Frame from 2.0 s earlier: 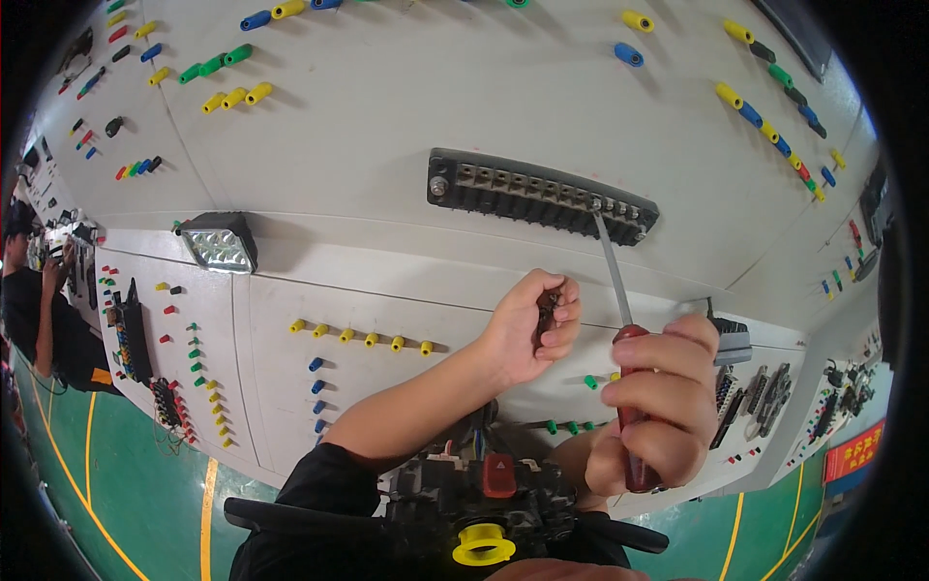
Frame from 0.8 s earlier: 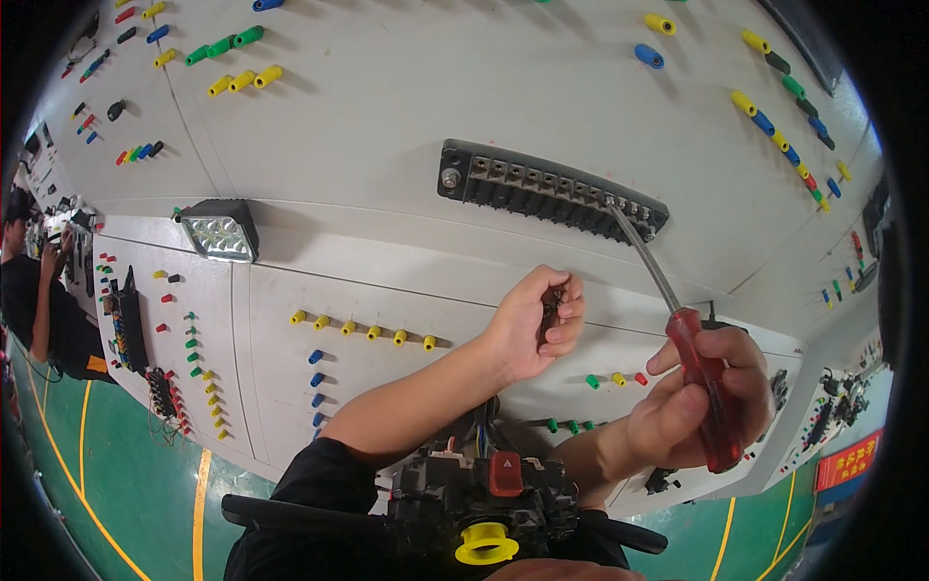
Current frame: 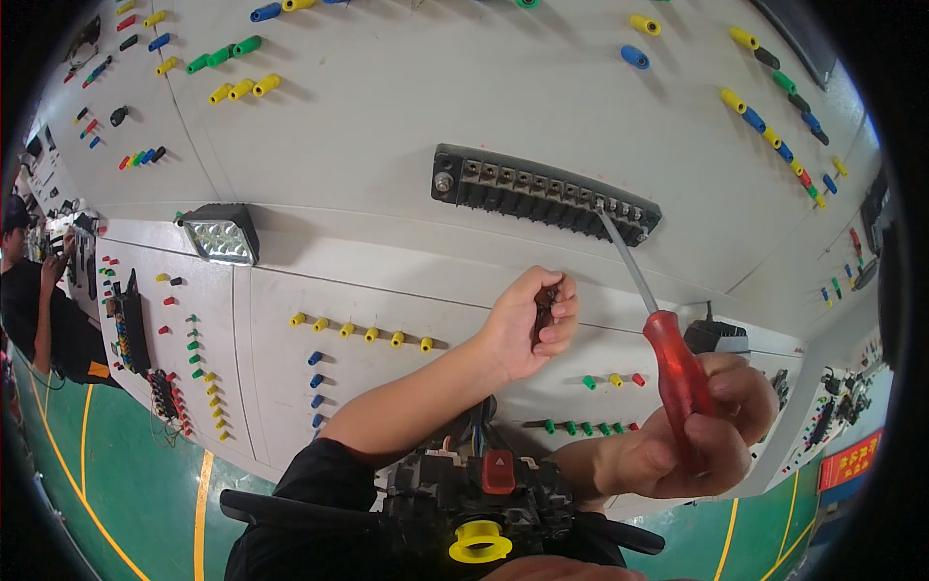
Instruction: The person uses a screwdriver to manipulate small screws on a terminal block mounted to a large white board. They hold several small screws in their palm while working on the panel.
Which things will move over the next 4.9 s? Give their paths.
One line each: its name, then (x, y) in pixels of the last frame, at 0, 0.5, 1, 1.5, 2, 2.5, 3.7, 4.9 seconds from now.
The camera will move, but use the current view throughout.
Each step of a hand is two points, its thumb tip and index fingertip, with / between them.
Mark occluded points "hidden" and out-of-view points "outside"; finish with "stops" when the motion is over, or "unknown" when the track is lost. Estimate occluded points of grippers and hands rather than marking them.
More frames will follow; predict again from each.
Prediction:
red-handled screwdriver: (662, 327) (647, 325) (627, 338) (653, 324) (652, 331) (696, 311) (704, 335) (709, 318)
handful of small screws: (544, 306) (542, 305) (544, 305) (538, 303) (550, 308) (586, 271) (578, 274) (541, 302)
left hand: (558, 274)/(563, 296) (556, 274)/(561, 296) (557, 272)/(562, 296) (554, 272)/(559, 294) (556, 266)/(569, 291) (586, 236)/(613, 258) (579, 238)/(601, 261) (555, 266)/(539, 298)
right hand: (652, 406)/(716, 428) (620, 395)/(681, 418) (556, 458)/(605, 439) (626, 434)/(700, 418) (630, 407)/(683, 400) (734, 392)/(758, 356) (758, 412)/(768, 365) (753, 394)/(773, 357)

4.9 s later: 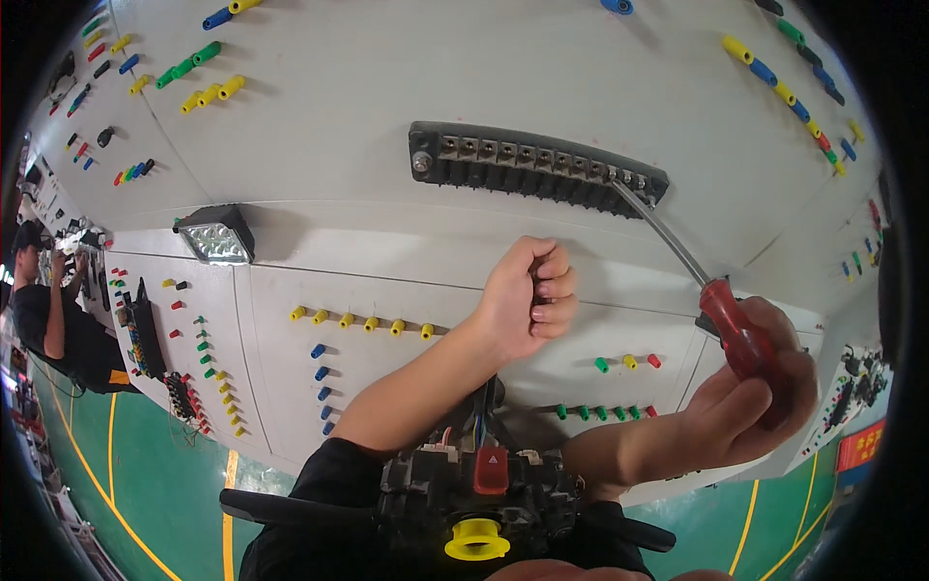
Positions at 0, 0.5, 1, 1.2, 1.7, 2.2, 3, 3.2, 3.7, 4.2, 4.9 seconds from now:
red-handled screwdriver: (717, 296) (695, 285) (673, 274) (701, 272) (656, 310) (650, 310) (643, 312) (676, 307) (650, 306) (671, 310) (698, 301)
handful of small screws: (536, 280) hidden hidden hidden (521, 273) (517, 271) (513, 267) (508, 267) hidden hidden (529, 282)
small terminal screw: (613, 176) hidden hidden hidden (597, 163) (586, 164) (597, 163) stops
left hand: (548, 241)/(534, 276) (562, 238)/(551, 272) (549, 230)/(540, 263) (568, 234)/(555, 266) (534, 229)/(520, 268) (530, 228)/(517, 268) (522, 223)/(508, 262) (521, 224)/(508, 263) unknown

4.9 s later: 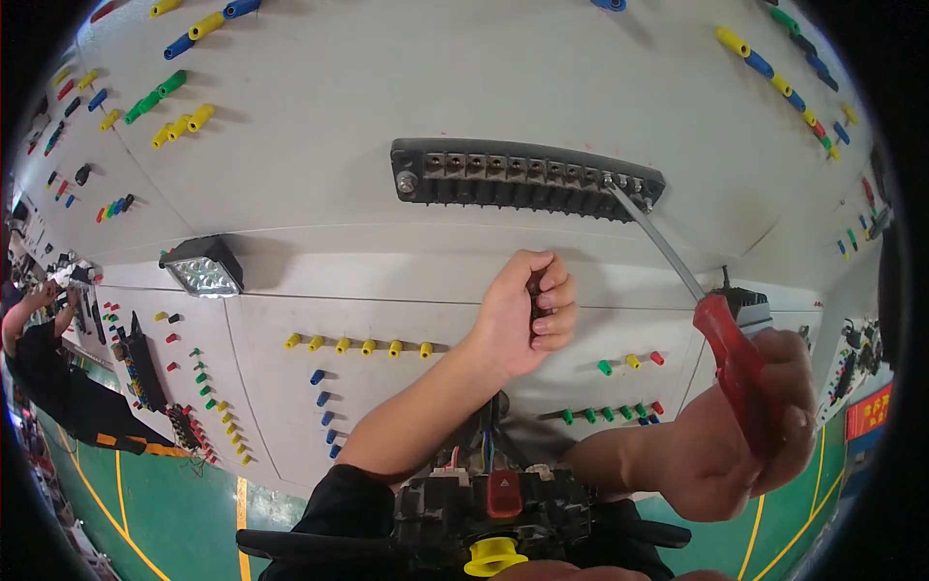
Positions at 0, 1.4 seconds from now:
right hand: (759, 488)/(799, 404) (724, 479)/(776, 508)

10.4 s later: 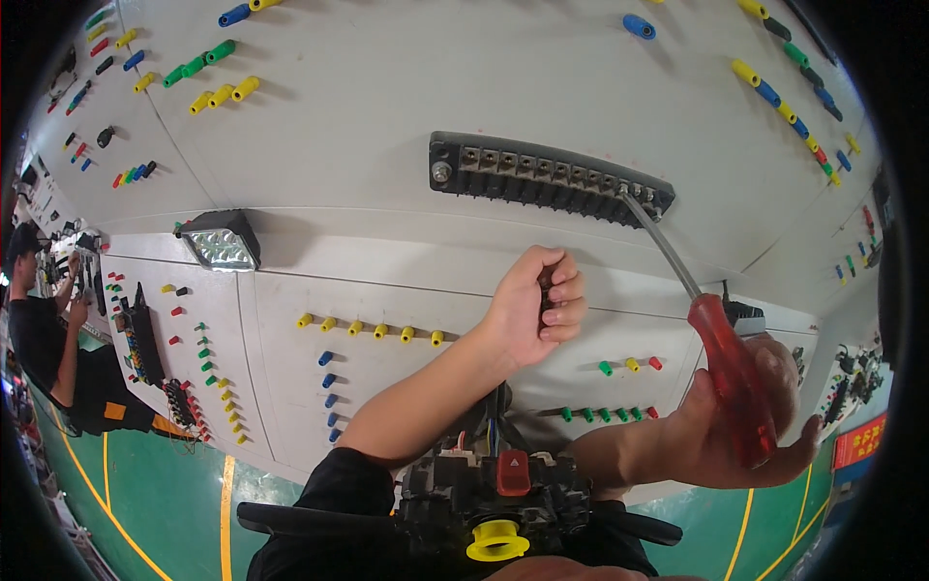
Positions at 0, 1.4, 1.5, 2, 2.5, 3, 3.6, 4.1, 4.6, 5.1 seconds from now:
red-handled screwdriver: (707, 311) (711, 321) (705, 320) (705, 317) (707, 315) (697, 321) (696, 314) (699, 317) (723, 314) (722, 297)
handful of small screws: (546, 289) (544, 289) (544, 289) hidden hidden hidden (544, 288) (547, 289) (589, 274) (600, 266)
right hand: (719, 362)/(810, 398) (754, 437)/(770, 356) (754, 431)/(766, 349) (755, 431)/(763, 347) (742, 396)/(769, 349) (702, 416)/(739, 376) (704, 414)/(764, 395) (710, 403)/(768, 390) (740, 379)/(782, 372) (754, 374)/(788, 363)

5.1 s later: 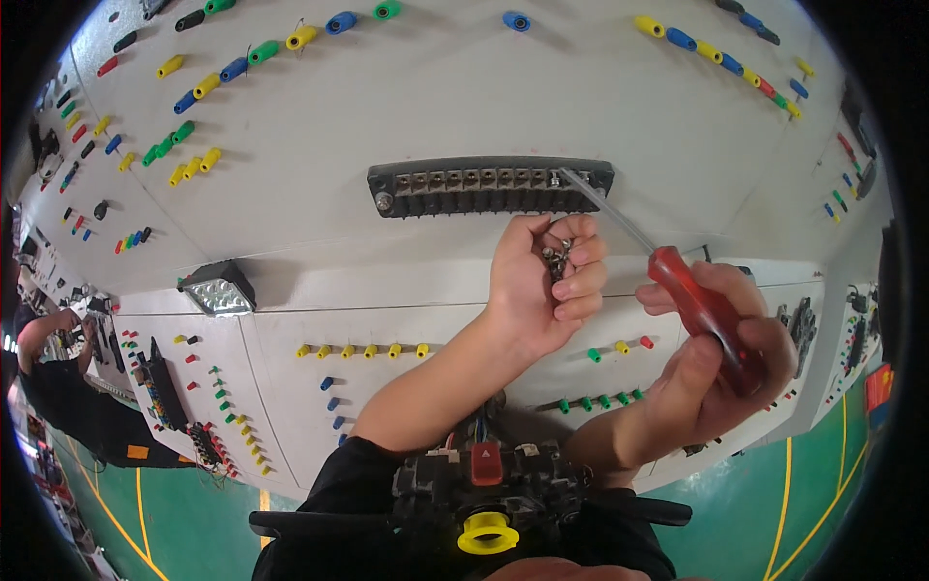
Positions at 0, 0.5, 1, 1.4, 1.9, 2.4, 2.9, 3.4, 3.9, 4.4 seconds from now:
red-handled screwdriver: (666, 264) (668, 285) (692, 288) (679, 276) (674, 276) (627, 295) (648, 290) (665, 281) (668, 289) (620, 297)
handful of small screws: (557, 257) (562, 256) (548, 263) (548, 291) (539, 291) (541, 290) (546, 291) (548, 289) stops
left hand: (554, 218)/(582, 232) (554, 217)/(579, 230) (558, 231)/(560, 253) (558, 255)/(549, 285) (546, 263)/(542, 284) (548, 259)/(546, 282) (552, 259)/(548, 285) (550, 259)/(548, 283) (551, 258)/(551, 281) (557, 256)/(556, 280)
right hand: (715, 341)/(761, 322) (719, 364)/(761, 334) (756, 361)/(786, 326) (739, 355)/(779, 318) (731, 350)/(776, 318) (617, 383)/(673, 380) (708, 387)/(783, 343) (713, 396)/(756, 364) (745, 473)/(731, 376) (653, 446)/(758, 392)

